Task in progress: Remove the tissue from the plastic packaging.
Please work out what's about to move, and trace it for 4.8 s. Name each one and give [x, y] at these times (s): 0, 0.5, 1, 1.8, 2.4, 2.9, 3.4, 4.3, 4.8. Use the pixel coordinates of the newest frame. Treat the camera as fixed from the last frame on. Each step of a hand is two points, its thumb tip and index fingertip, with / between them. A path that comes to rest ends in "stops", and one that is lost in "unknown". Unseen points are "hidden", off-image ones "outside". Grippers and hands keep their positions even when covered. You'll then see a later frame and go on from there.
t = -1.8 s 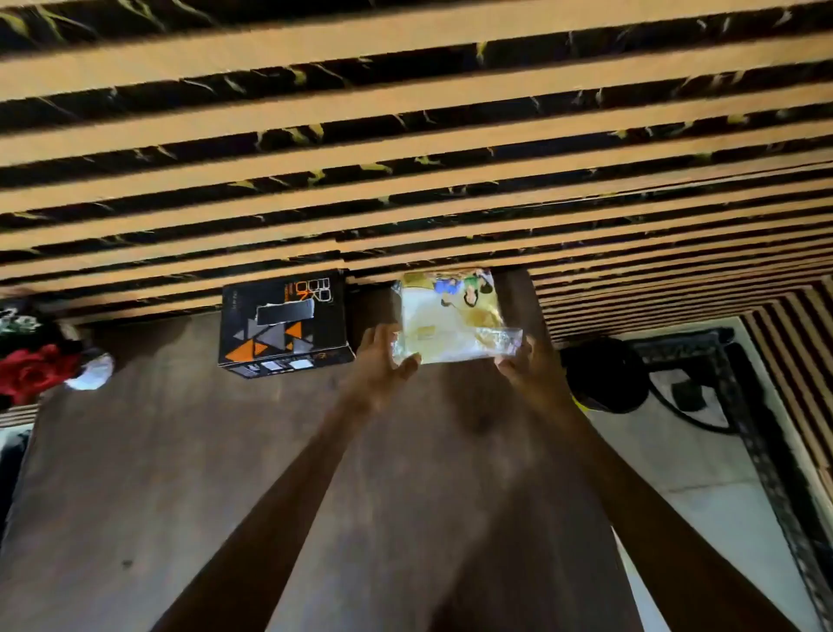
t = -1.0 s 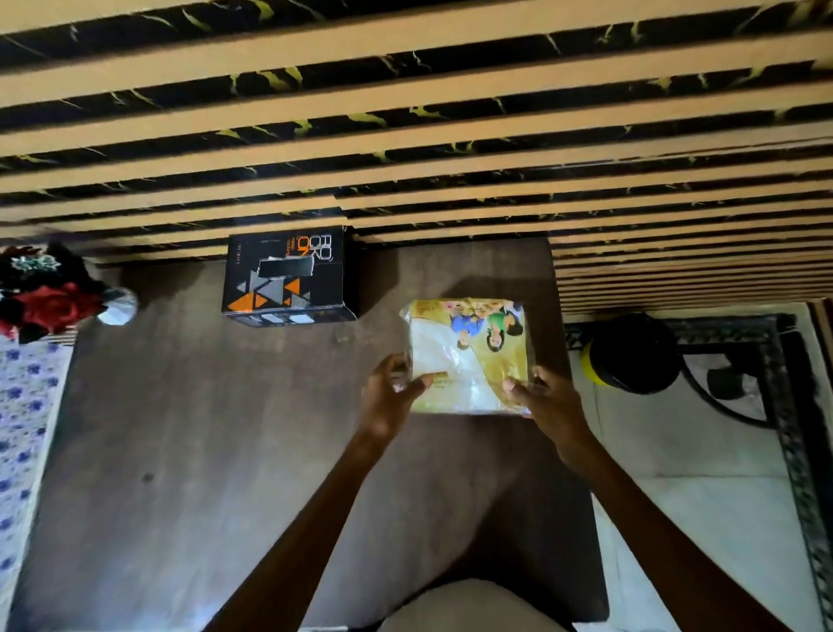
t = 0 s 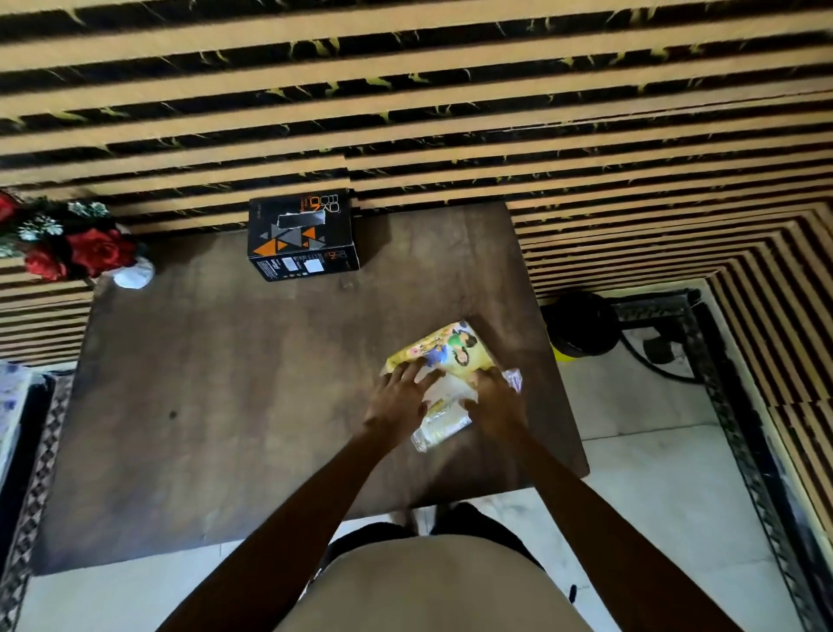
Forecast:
clear and yellow plastic tissue packaging: [446, 374] [443, 381] [457, 371] [476, 367] [475, 363] [482, 361] [487, 357] [458, 350] [449, 353]
stack of white tissues with orange border: [446, 379] [442, 384] [453, 375] [457, 367] [454, 359] [458, 365] [464, 364] [594, 322] [556, 348]
left hand: [428, 401]/[439, 365] [439, 412]/[438, 372] [447, 397]/[437, 360] [478, 397]/[467, 404] [485, 402]/[490, 403] [432, 369]/[412, 348] [417, 354]/[416, 364] [385, 359]/[376, 358] [378, 352]/[363, 337]
right hand: [461, 398]/[474, 377] [456, 398]/[475, 380] [493, 398]/[491, 395] [517, 426]/[511, 417] [498, 390]/[493, 394] [478, 371]/[478, 368] [502, 364]/[509, 352] [612, 338]/[617, 316] [580, 356]/[577, 340]

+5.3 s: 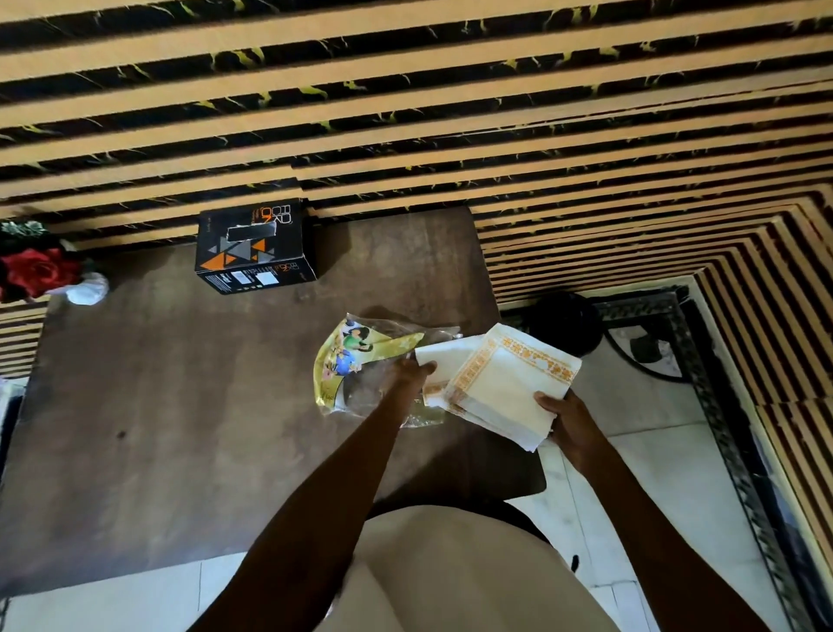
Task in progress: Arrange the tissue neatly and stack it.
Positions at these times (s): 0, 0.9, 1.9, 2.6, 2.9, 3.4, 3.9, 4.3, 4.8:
stack of white tissues with orange border: [513, 386] [439, 428] [452, 433] [455, 417] [469, 414] [470, 417] [467, 410] [438, 415] [442, 420]
left hand: [435, 367]/[428, 367] [360, 327]/[366, 320] [457, 421]/[455, 413] [450, 463]/[428, 395] [431, 456]/[416, 404] [442, 460]/[435, 424] [407, 421]/[406, 423] [400, 423]/[406, 423] [420, 425]/[399, 415]
right hand: [534, 397]/[534, 379] [460, 426]/[460, 415] [519, 356]/[466, 378] [500, 390]/[482, 395] [529, 393]/[508, 399] [519, 408]/[508, 404] [534, 388]/[515, 385] [461, 394]/[452, 396] [463, 401]/[457, 403]

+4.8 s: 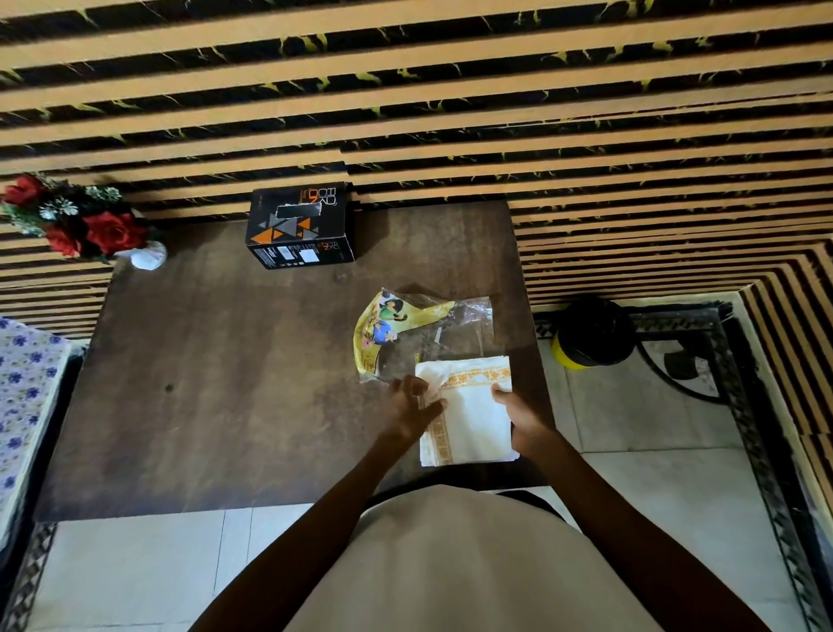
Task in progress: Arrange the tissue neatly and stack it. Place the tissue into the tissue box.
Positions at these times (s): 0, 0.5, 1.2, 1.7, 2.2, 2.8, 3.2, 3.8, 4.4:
black and orange tissue box: [299, 225] [299, 225] [299, 225] [299, 225] [299, 225] [299, 225] [299, 225] [299, 225] [273, 251]
left hand: [445, 404]/[426, 393] [424, 385]/[417, 392] [434, 406]/[415, 397] [428, 393]/[423, 395] [428, 392]/[429, 380] [428, 375]/[410, 354] [399, 327]/[398, 327] [261, 230]/[247, 228] [237, 263]/[224, 250]
right hand: [489, 387]/[483, 390] [488, 389]/[484, 392] [499, 394]/[508, 397] [499, 398]/[512, 403] [514, 395]/[512, 402] [508, 381]/[516, 376] [447, 325]/[442, 321] [331, 229]/[343, 228] [292, 255]/[324, 254]

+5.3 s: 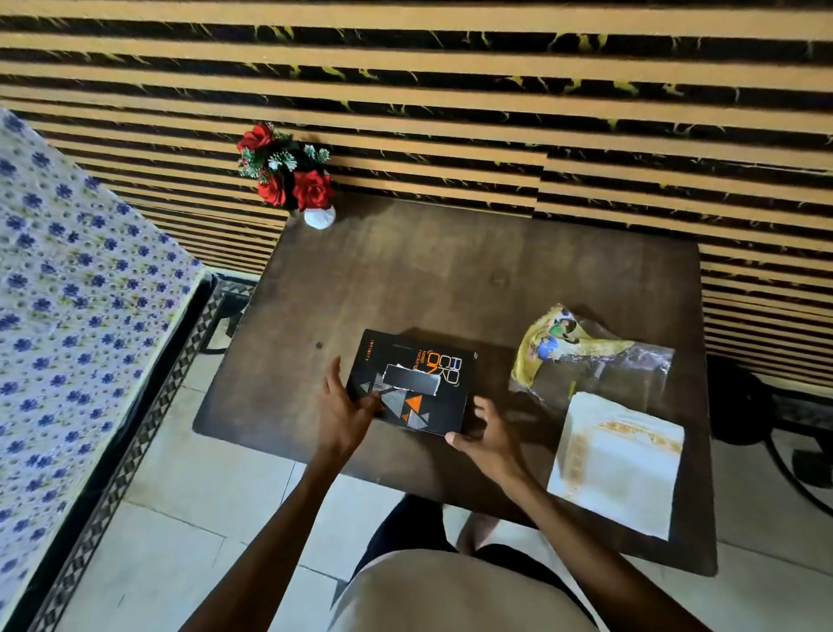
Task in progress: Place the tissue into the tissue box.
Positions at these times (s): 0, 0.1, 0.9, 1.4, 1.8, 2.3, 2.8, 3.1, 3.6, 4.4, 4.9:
stack of white tissues with orange border: [618, 463] [618, 463] [618, 463] [618, 463] [618, 463] [609, 450] [601, 451] [601, 451] [588, 449] [495, 407] [531, 407]
black and orange tissue box: [411, 381] [411, 382] [387, 379] [391, 381] [391, 382] [390, 384] [390, 383] [388, 382] [390, 382] [379, 379] [384, 377]
left hand: [380, 395]/[351, 364] [405, 394]/[367, 341] [430, 402]/[425, 350] [434, 401]/[429, 350] [446, 411]/[456, 380] [453, 443]/[468, 367] [452, 448]/[465, 370] [445, 450]/[459, 373] [449, 443]/[465, 368] [459, 417]/[461, 352] [453, 433]/[469, 369]
right hand: [446, 442]/[474, 403] [443, 444]/[481, 384] [437, 398]/[458, 346] [460, 360]/[484, 386] [497, 413]/[497, 414] [618, 439]/[687, 446] [623, 466]/[628, 459] [627, 461]/[638, 454] [614, 460]/[615, 449] [519, 430]/[508, 418] [551, 427]/[543, 424]

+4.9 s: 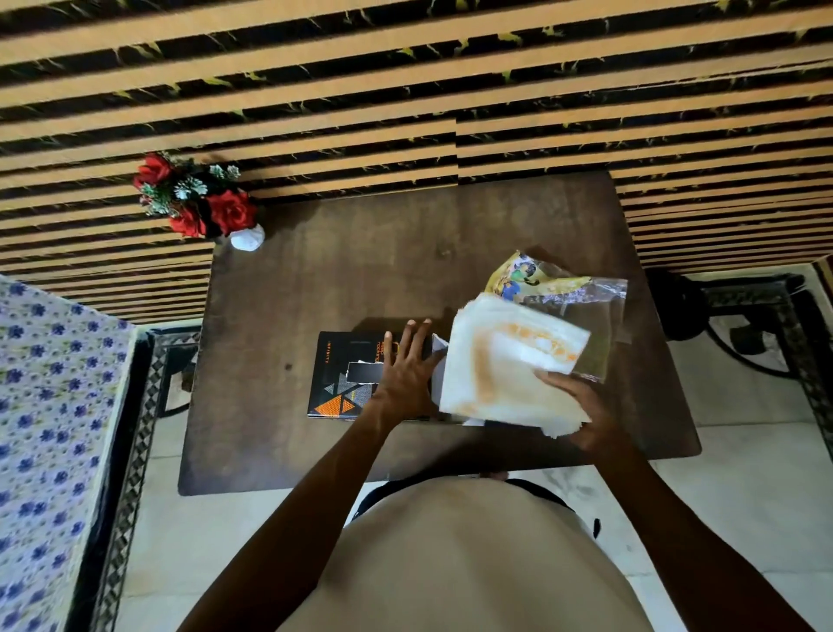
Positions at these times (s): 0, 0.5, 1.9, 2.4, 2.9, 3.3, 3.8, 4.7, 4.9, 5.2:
stack of white tissues with orange border: [513, 364] [469, 378] hidden [478, 405] [470, 396] [469, 389] [465, 394] [460, 403] stops
left hand: [447, 409]/[446, 344] [457, 398]/[439, 343] [432, 420]/[436, 328] [437, 428]/[439, 340] [440, 386]/[439, 338] [434, 406]/[443, 366] [432, 409]/[441, 347] [432, 410]/[437, 349] [429, 408]/[438, 350] [424, 422]/[432, 343]
right hand: [536, 376]/[528, 375] [482, 396]/[472, 387] unknown

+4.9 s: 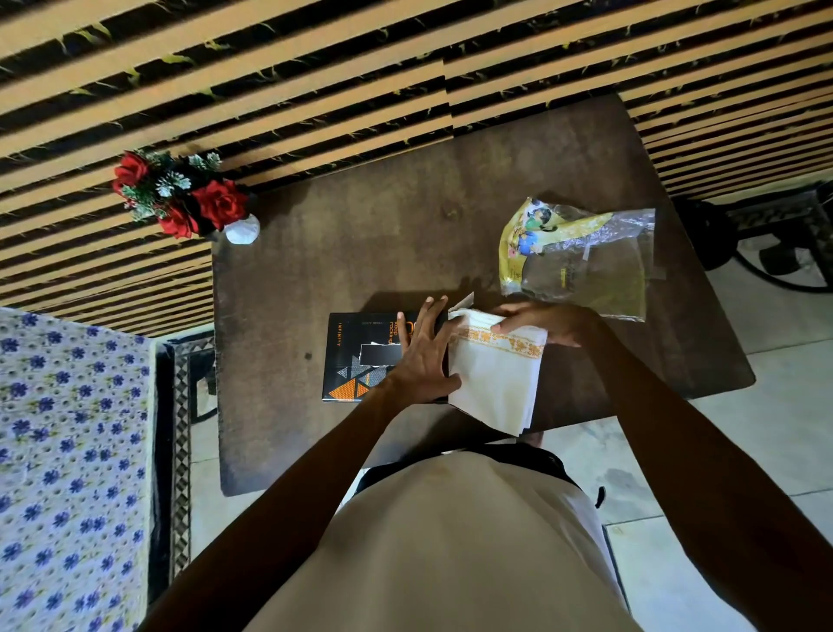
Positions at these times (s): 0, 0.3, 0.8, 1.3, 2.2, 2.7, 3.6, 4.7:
stack of white tissues with orange border: [496, 369] [495, 368] [488, 371] [485, 374] [487, 372] [476, 361] [469, 349] [465, 353]
left hand: [461, 377]/[461, 316] [457, 391]/[453, 309] [447, 403]/[443, 307] [450, 404]/[445, 324] [449, 403]/[451, 336] [449, 401]/[449, 329] [454, 399]/[449, 319] [453, 404]/[449, 320]
right hand: [491, 337]/[488, 320] [485, 347]/[475, 307] [463, 347]/[455, 322] [446, 323]/[453, 320] [495, 379]/[492, 357] [482, 363]/[477, 345] [470, 353]/[458, 346] [450, 356]/[445, 349]

